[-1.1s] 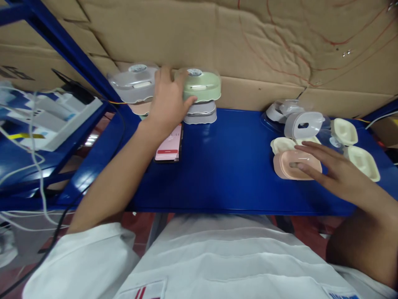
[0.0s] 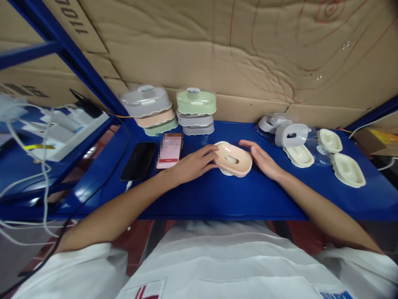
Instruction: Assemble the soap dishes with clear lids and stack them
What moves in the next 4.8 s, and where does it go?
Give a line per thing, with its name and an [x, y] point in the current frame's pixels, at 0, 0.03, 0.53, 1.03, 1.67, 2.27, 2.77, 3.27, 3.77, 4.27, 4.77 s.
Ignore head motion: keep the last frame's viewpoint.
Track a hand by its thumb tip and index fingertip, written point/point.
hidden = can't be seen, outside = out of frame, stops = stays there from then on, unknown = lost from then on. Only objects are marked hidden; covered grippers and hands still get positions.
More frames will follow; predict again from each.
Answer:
pink soap dish: [233, 159] [233, 158] [227, 155] [224, 153] [227, 154] [232, 161] [233, 167] [234, 166] [233, 168] [231, 167] [228, 164]
grey slotted soap dish insert: [293, 135] [293, 135] [293, 135] [293, 135] [292, 133] [225, 133] stops
clear lid with sticker: hidden hidden hidden hidden hidden [275, 124] [300, 126] [321, 120] [237, 155] [231, 162] [228, 160]
left hand: [216, 166]/[218, 161] [215, 165]/[218, 160] [214, 164]/[222, 148] [215, 162]/[218, 152] [214, 163]/[219, 155] [217, 171]/[223, 164] [219, 175]/[225, 168] [219, 175]/[224, 167] [221, 180]/[230, 157] [220, 177]/[228, 156] [217, 171]/[227, 154]
right hand: [251, 147]/[240, 142] [251, 147]/[239, 142] [235, 171]/[226, 159] [231, 169]/[225, 156] [280, 146]/[287, 139] [276, 132]/[273, 120] [291, 126]/[295, 120] [309, 121]/[315, 120] [249, 153]/[264, 166] [240, 178]/[233, 153] [235, 176]/[230, 156]

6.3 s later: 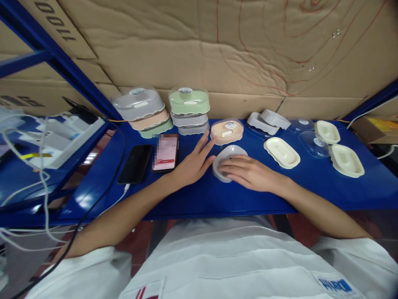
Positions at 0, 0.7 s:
grey slotted soap dish insert: [229, 163] [217, 148]
cream soap dish base: [282, 152] [244, 154]
left hand: [213, 156]/[215, 135] [209, 158]/[210, 155]
right hand: [228, 180]/[217, 173] [241, 167]/[234, 163]

